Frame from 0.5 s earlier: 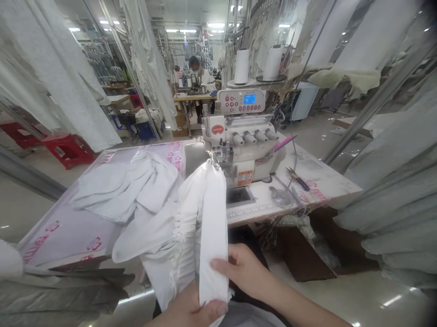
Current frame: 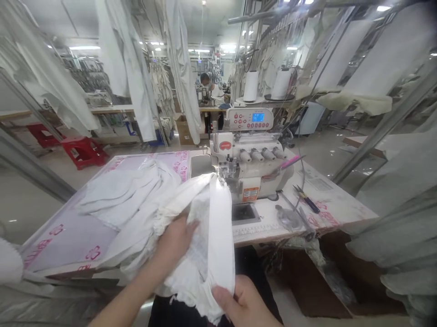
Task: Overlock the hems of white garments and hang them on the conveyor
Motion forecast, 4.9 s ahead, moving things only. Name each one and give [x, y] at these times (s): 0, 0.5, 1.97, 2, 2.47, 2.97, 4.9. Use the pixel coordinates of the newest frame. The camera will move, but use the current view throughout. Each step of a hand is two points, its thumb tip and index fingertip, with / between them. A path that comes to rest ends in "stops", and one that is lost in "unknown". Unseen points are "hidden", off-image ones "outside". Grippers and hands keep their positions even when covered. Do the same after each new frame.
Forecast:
white trousers with elastic waistband: [174, 227] [174, 222] [164, 235] [165, 235] [175, 232] [175, 218] [175, 227]
left hand: [199, 219]/[193, 216] [179, 199]/[183, 199] unknown
right hand: [216, 284]/[215, 302] [215, 269]/[212, 284] [210, 295]/[216, 313] [212, 293]/[217, 310] [216, 282]/[224, 305] [219, 238]/[228, 255] [216, 282]/[220, 300]

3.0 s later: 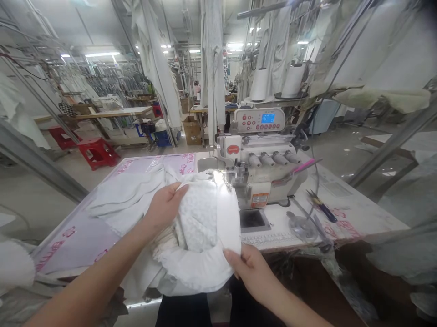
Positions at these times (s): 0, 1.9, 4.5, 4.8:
white trousers with elastic waistband: [181, 227] [181, 237] [185, 232] [181, 220]
left hand: [187, 187]/[182, 200] [185, 198]/[185, 207] [189, 211]/[190, 218] [191, 178]/[194, 184]
right hand: [226, 251]/[236, 269] [224, 300]/[228, 319] [228, 298]/[226, 309] [226, 246]/[231, 263]

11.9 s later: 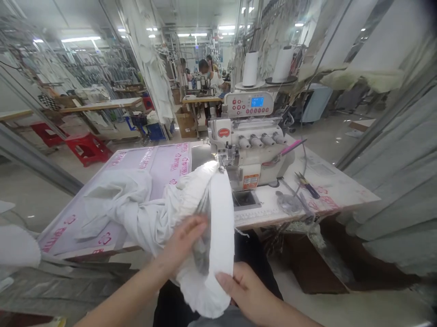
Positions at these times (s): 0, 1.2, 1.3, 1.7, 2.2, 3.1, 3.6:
white trousers with elastic waistband: [174, 218] [171, 187] [172, 184] [172, 179] [169, 181] [146, 184] [149, 189]
dark-handled thread snips: [309, 187] [309, 187] [309, 187] [309, 187] [309, 187] [299, 187] [218, 173]
left hand: [209, 232]/[208, 227] [179, 155]/[177, 163] [180, 150]/[180, 156] [208, 200]/[220, 176] [198, 186]/[218, 172] [176, 175]/[189, 169] [190, 198]/[194, 180]
right hand: [217, 274]/[225, 297] [216, 194]/[221, 209] [216, 187]/[220, 203] [212, 187]/[213, 200] [277, 189]/[272, 186] [293, 191]/[293, 189] [221, 179]/[223, 179]

